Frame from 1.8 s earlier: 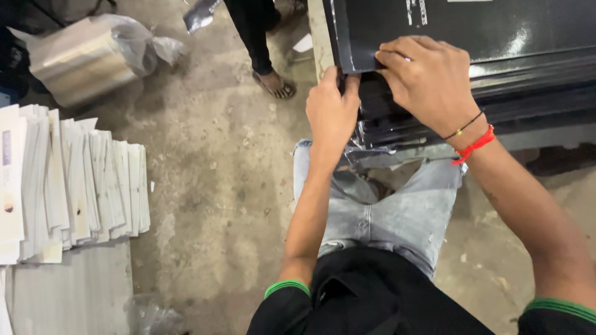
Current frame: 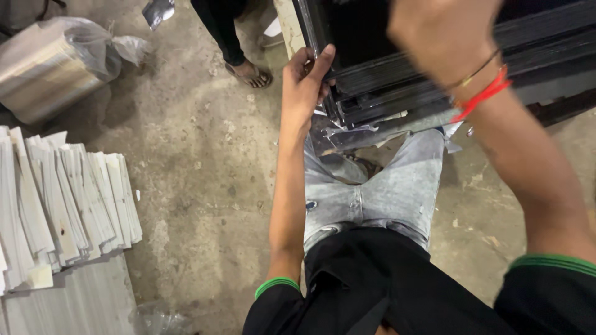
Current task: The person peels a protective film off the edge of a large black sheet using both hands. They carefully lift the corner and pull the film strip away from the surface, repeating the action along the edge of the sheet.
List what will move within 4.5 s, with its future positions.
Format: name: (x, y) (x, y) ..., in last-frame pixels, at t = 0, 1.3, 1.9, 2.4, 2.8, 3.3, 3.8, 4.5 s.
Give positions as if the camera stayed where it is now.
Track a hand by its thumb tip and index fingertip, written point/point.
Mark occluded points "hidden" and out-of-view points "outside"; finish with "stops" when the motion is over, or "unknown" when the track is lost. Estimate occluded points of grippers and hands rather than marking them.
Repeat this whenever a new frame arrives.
left hand: (329, 47)/(327, 65) (331, 78)/(332, 57) (331, 76)/(321, 57) (331, 77)/(326, 53) (332, 76)/(323, 57) (330, 70)/(331, 63) (338, 72)/(335, 65) (338, 55)/(334, 55)
right hand: (386, 23)/(372, 9) (334, 86)/(354, 59) (349, 56)/(357, 53) outside/(402, 16) (336, 42)/(344, 35) (353, 68)/(358, 56) (349, 71)/(355, 53) (353, 34)/(362, 36)

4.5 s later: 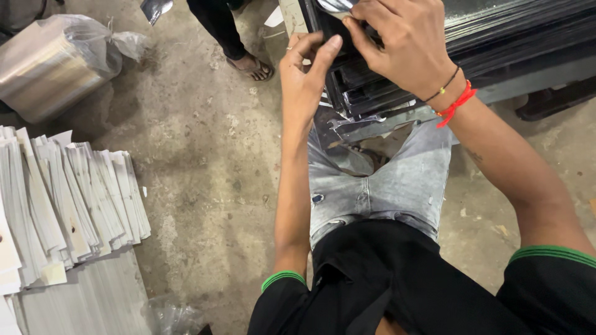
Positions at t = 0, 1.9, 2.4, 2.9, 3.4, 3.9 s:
glossy black printed sheet: hidden (321, 19) (355, 25) hidden hidden hidden
left hand: (336, 43)/(332, 43) (337, 48)/(335, 52) (336, 37)/(334, 49) (337, 40)/(334, 56) (333, 40)/(328, 55) (326, 43)/(327, 47)
right hand: (352, 20)/(362, 22) (347, 27)/(345, 26) unknown

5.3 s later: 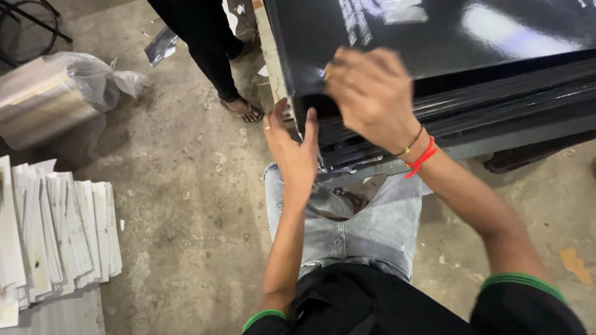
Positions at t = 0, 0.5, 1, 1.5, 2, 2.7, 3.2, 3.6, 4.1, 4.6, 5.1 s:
glossy black printed sheet: (438, 33) (454, 34) outside outside outside hidden hidden hidden hidden hidden hidden
glossy black printed sheet: hidden hidden hidden hidden (431, 75) (447, 49) (401, 56) (412, 60) (407, 60) hidden hidden
left hand: (311, 114)/(290, 106) (307, 111)/(298, 115) (291, 130)/(285, 133) (293, 110)/(304, 125) (287, 113)/(295, 135) (317, 107)/(300, 101) (313, 113)/(305, 110) (311, 116)/(309, 123) (314, 98)/(301, 118) (300, 113)/(298, 116) (304, 108)/(308, 110)
right hand: (338, 82)/(337, 78) (334, 99)/(337, 83) (330, 121)/(335, 107) (333, 120)/(341, 105) (337, 133)/(344, 113) (368, 75)/(370, 67) (333, 102)/(330, 85) (338, 98)/(342, 91) (329, 123)/(335, 98) (323, 120)/(333, 95) (320, 116)/(337, 89)

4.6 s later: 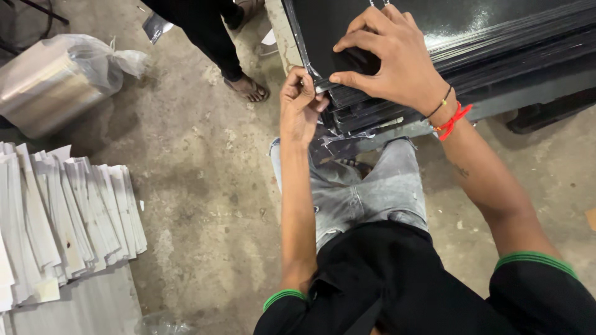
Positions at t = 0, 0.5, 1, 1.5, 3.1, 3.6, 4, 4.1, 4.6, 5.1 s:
glossy black printed sheet: (442, 19) (446, 17) (445, 19) outside hidden hidden hidden hidden hidden hidden
glossy black printed sheet: hidden hidden hidden (387, 19) (449, 3) (456, 0) outside (432, 11) (440, 13) outside
left hand: (311, 77)/(309, 81) (315, 71)/(319, 74) (320, 72)/(323, 69) (325, 71)/(326, 73) (320, 83)/(321, 68) (320, 82)/(319, 71) (318, 77)/(318, 77) (318, 76)/(318, 76) (318, 80)/(321, 78) (314, 87)/(311, 79)
right hand: (336, 84)/(346, 54) (332, 80)/(350, 47) (331, 81)/(351, 46) outside/(417, 5) (329, 78)/(337, 55) (332, 57)/(341, 55) (342, 26)/(340, 25) (329, 53)/(331, 50) (335, 75)/(336, 68) (335, 90)/(344, 66)

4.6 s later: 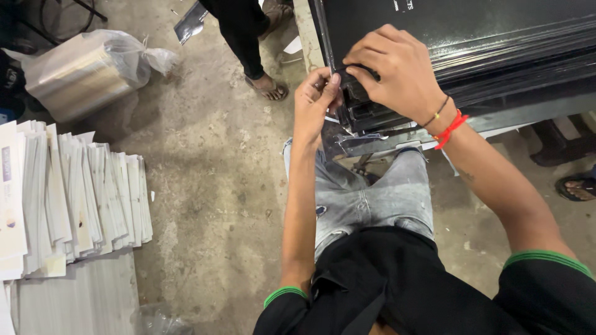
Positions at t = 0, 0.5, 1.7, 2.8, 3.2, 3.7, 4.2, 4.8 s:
glossy black printed sheet: (461, 19) outside hidden hidden hidden hidden hidden hidden
left hand: (336, 77)/(340, 76) (331, 83)/(329, 76) (330, 86)/(331, 83) (328, 87)/(329, 78) (321, 81)/(317, 71) (314, 77)/(313, 71) (312, 75)/(313, 75) (315, 76)/(320, 74)
right hand: (354, 72)/(355, 65) (353, 86)/(363, 64) unknown

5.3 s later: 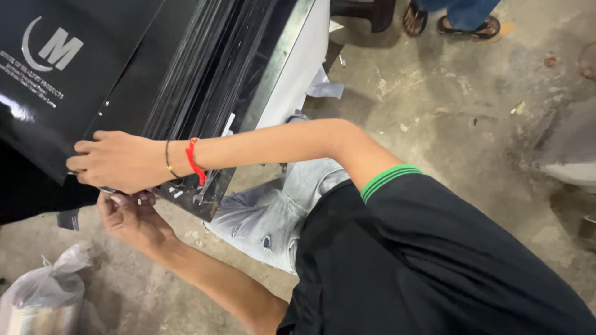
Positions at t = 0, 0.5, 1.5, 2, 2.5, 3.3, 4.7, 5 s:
glossy black printed sheet: hidden hidden hidden hidden hidden (74, 62) (126, 95) (104, 103)
left hand: (115, 196)/(115, 184) (118, 200)/(108, 190) (114, 197)/(113, 190) (113, 198)/(112, 188) (116, 199)/(117, 189) (115, 205)/(116, 195) (132, 200)/(129, 195) (129, 206)/(126, 196)
right hand: (106, 187)/(99, 179) (120, 203)/(96, 185) (119, 201)/(111, 184) (118, 193)/(114, 187) (21, 136)/(16, 123) (122, 203)/(102, 187) (110, 201)/(96, 185) (104, 194)/(101, 186)

